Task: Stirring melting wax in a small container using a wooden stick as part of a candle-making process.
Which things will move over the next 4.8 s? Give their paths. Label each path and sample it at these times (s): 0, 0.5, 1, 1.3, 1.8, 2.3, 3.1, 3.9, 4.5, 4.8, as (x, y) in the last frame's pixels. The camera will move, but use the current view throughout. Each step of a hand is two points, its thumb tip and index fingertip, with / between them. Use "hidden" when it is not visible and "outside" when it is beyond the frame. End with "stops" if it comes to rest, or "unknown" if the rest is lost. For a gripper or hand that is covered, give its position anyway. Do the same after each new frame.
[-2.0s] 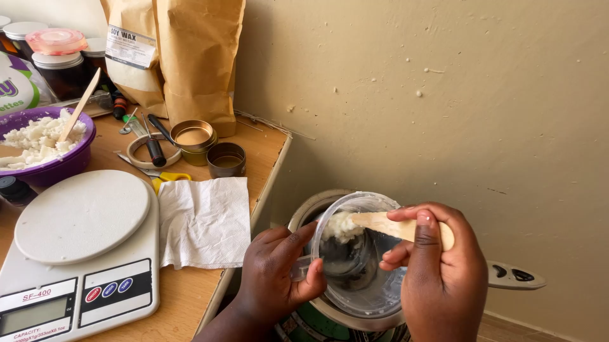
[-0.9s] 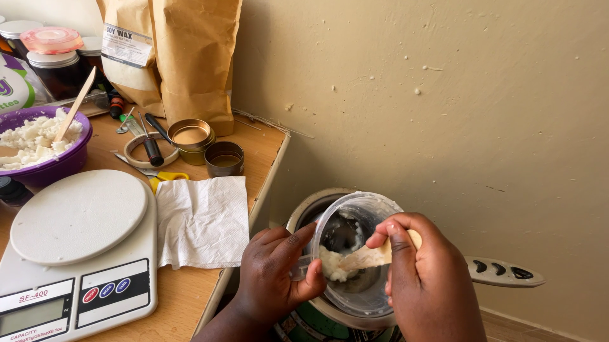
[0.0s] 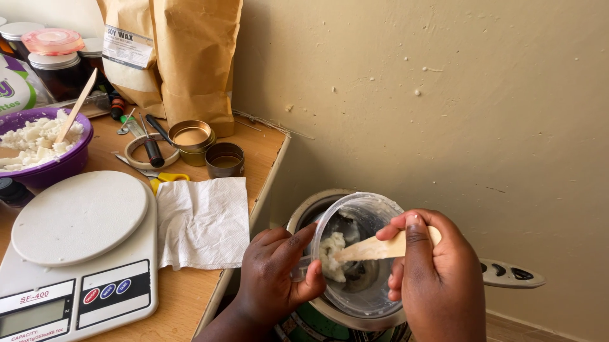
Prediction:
flat wooden stick: (385, 247) (383, 249) (381, 236) (371, 243) (399, 237) (372, 239) (380, 235) (399, 225) (387, 245) (394, 223)
right hand: (418, 217)/(392, 232) (377, 241)/(364, 248) (397, 236)/(371, 235) (401, 215)/(378, 225) (430, 218)/(413, 215) (399, 219)/(380, 222) (415, 217)/(398, 219) (432, 218)/(415, 213) (406, 219)/(385, 236) (419, 216)/(396, 214)

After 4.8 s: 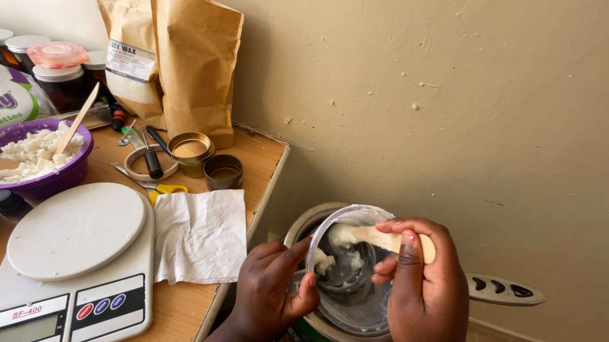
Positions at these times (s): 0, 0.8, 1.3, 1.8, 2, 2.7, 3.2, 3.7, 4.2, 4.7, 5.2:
flat wooden stick: (390, 240) (394, 241) (366, 254) (386, 246) (379, 239) (392, 244) (374, 258) (383, 240) (372, 270) (384, 241) (377, 268)
right hand: (415, 234)/(392, 231) (414, 231)/(393, 231) (392, 236)/(374, 239) (399, 243)/(377, 239) (410, 234)/(390, 236) (410, 236)/(386, 237) (402, 235)/(379, 249) (403, 235)/(379, 236) (383, 248)/(365, 262) (414, 235)/(395, 235) (388, 248)/(371, 260)

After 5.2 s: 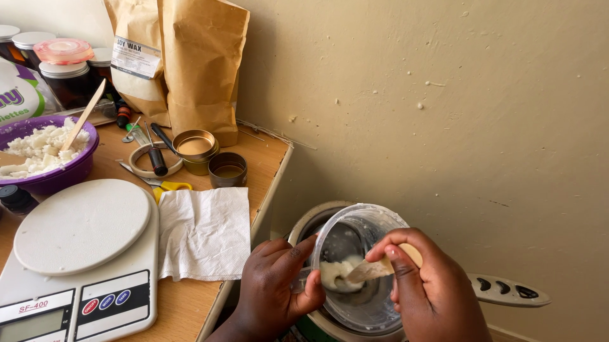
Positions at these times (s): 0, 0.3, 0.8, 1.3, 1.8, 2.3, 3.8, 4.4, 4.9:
flat wooden stick: (383, 267) (390, 243) (378, 267) (394, 240) (389, 262) (381, 240) (380, 263) (374, 259) (368, 259)
right hand: (394, 247)/(376, 259) (404, 239)/(383, 239) (393, 243)/(371, 258) (424, 234)/(404, 232) (404, 239)/(386, 251) (404, 237)/(386, 238) (394, 241)/(375, 252) (393, 242)/(374, 250) (387, 253)/(368, 256)

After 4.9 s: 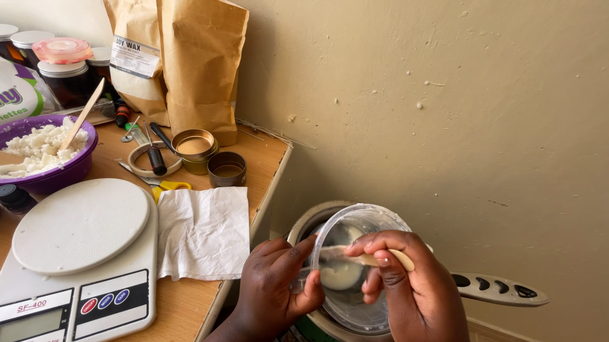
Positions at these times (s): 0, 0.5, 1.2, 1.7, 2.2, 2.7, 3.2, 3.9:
flat wooden stick: (367, 257) (379, 242) (393, 251) (375, 268) (375, 253) (382, 242) (383, 251) (393, 250)
right hand: (386, 252)/(368, 255) (405, 253)/(381, 249) (411, 250)/(383, 247) (389, 245)/(369, 260) (400, 247)/(381, 252) (409, 252)/(380, 246) (398, 249)/(376, 255) (414, 242)/(392, 243)

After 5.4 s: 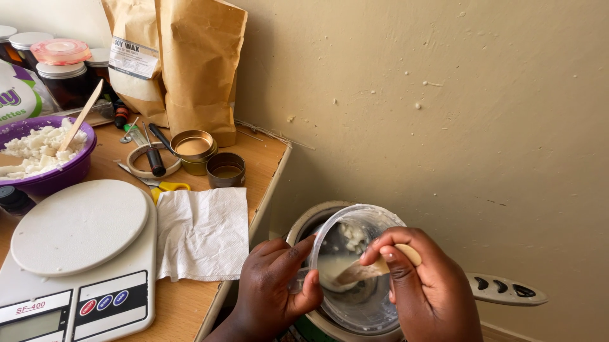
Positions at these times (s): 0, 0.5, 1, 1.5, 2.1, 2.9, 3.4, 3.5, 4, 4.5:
flat wooden stick: (377, 268) (394, 241) (365, 259) (394, 243) (389, 255) (374, 257) (375, 238) (374, 242) (390, 253) (365, 244)
right hand: (391, 245)/(371, 257) (418, 240)/(395, 240) (383, 252)/(367, 258) (418, 241)/(395, 241) (402, 242)/(386, 244) (402, 233)/(386, 237) (401, 244)/(376, 240) (397, 245)/(378, 242) (410, 241)/(388, 243) (378, 244)/(363, 236)

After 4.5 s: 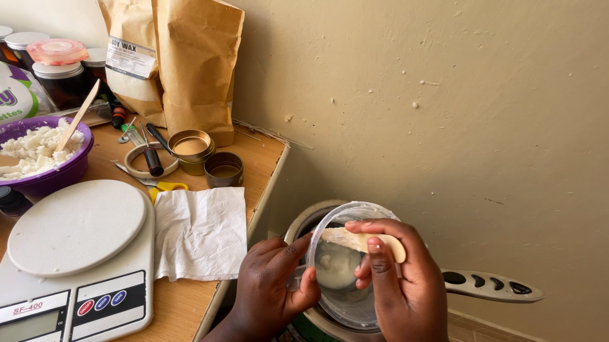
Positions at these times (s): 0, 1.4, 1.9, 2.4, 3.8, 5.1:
flat wooden stick: (363, 242) (404, 238) (392, 228) (375, 265) (386, 259) (400, 252)
right hand: (375, 241)/(361, 234) (430, 225)/(411, 223) (416, 229)/(401, 223) (382, 252)/(368, 260) (396, 245)/(380, 249) (415, 237)/(402, 242)

